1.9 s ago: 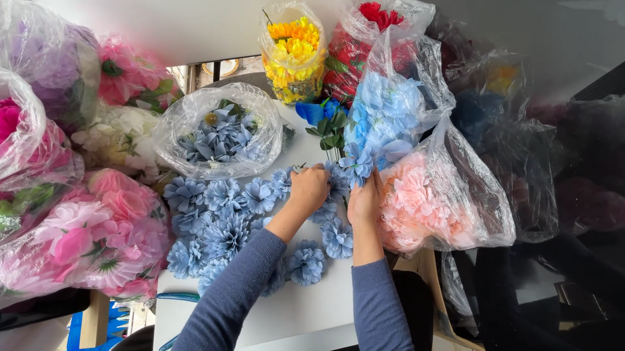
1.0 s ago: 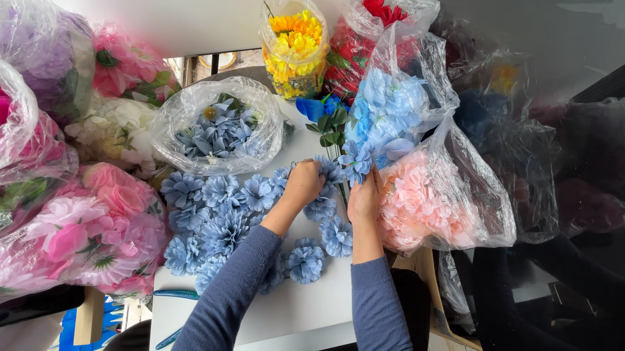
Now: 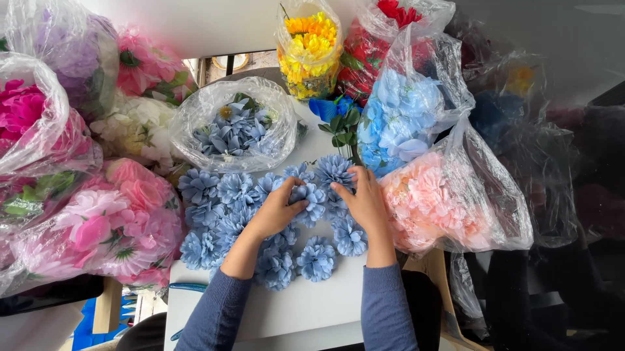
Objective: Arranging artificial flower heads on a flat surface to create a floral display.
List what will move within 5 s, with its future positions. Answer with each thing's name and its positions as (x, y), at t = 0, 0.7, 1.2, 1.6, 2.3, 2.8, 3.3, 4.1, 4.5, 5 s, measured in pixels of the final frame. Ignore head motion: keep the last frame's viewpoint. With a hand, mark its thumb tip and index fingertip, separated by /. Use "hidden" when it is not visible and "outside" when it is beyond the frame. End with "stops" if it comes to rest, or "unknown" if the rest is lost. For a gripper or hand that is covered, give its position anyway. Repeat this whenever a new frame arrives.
blue ruffled flower head: (309, 203) (311, 203) (311, 201) (315, 212) stops
left hand: (307, 204)/(307, 187) (305, 203)/(304, 188) (306, 202)/(303, 188) (309, 213)/(310, 201) (309, 221)/(311, 209) (299, 195)/(296, 178) (304, 191)/(302, 177) (312, 190)/(310, 179) (308, 194)/(308, 184) (306, 191)/(302, 187)
right hand: (333, 185)/(349, 174) (337, 203)/(364, 168) (344, 206)/(366, 171) (341, 185)/(336, 169) (342, 191)/(334, 186) (344, 178)/(350, 162) (333, 191)/(341, 166) stops

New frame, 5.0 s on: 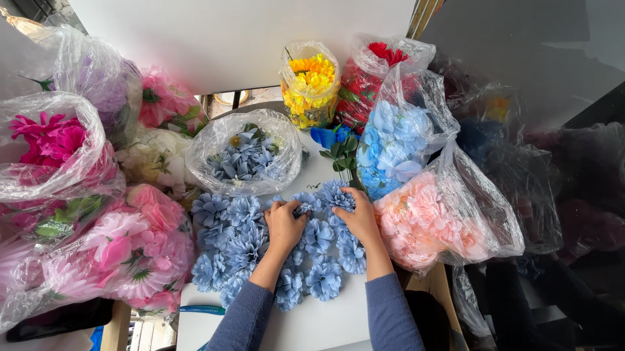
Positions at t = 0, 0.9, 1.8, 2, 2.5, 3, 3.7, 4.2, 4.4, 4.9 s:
left hand: (306, 212)/(302, 208) (275, 213)/(275, 205) (277, 214)/(273, 209) (283, 205)/(277, 196) (311, 211)/(303, 212) (308, 215)/(305, 215) (307, 210)/(303, 208) (306, 204)/(307, 210) (306, 204)/(305, 207) (301, 200)/(299, 203)
right hand: (334, 209)/(341, 189) (340, 200)/(343, 182) (320, 209)/(311, 204) (319, 214)/(306, 207) (345, 192)/(351, 180) (339, 190)/(360, 182) (337, 202)/(351, 183) (335, 204)/(348, 185) (337, 196)/(347, 185) (341, 190)/(348, 186)

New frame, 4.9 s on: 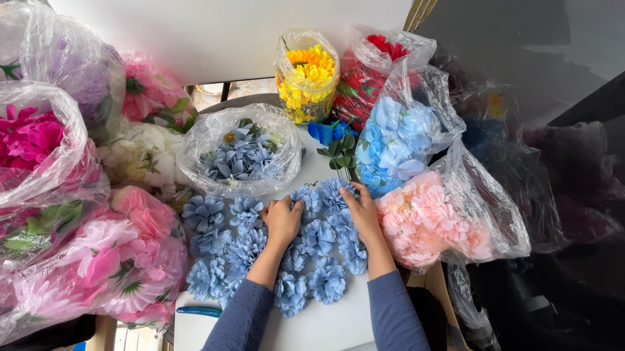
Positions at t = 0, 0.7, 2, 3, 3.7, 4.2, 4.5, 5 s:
blue ruffled flower head: (318, 237) (318, 237) (318, 237) (311, 225) (309, 235) (311, 234) (318, 230) (318, 230)
left hand: (300, 200)/(297, 202) (302, 206)/(298, 203) (303, 200)/(289, 202) (306, 225)/(308, 226) (306, 236)/(302, 227) (308, 226)/(302, 218) (321, 258)/(317, 255) (329, 283)/(328, 271)
right hand: (342, 189)/(348, 185) (339, 210)/(347, 187) (340, 209)/(346, 188) (338, 227)/(352, 184) (347, 222)/(358, 188) (343, 225)/(353, 188) (355, 198)/(363, 171) (346, 203)/(348, 180)

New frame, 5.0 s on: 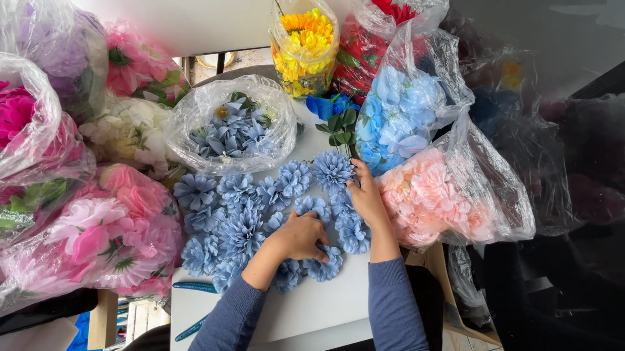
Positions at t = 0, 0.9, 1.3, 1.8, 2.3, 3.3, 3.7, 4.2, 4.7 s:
blue ruffled flower head: (295, 177) (295, 177) (295, 177) (295, 177) (295, 177) (295, 177) (295, 177) (295, 177) (312, 174)
blue ruffled flower head: (312, 209) (312, 209) (312, 209) (312, 209) (312, 209) (323, 218) (324, 216) stops
left hand: (327, 262)/(327, 249) (329, 265)/(322, 257) (326, 255)/(324, 252) (332, 253)/(326, 249) (319, 211)/(318, 206) (320, 222)/(315, 212) (318, 218)/(312, 212) (298, 180)/(294, 171) (311, 177)/(299, 172)

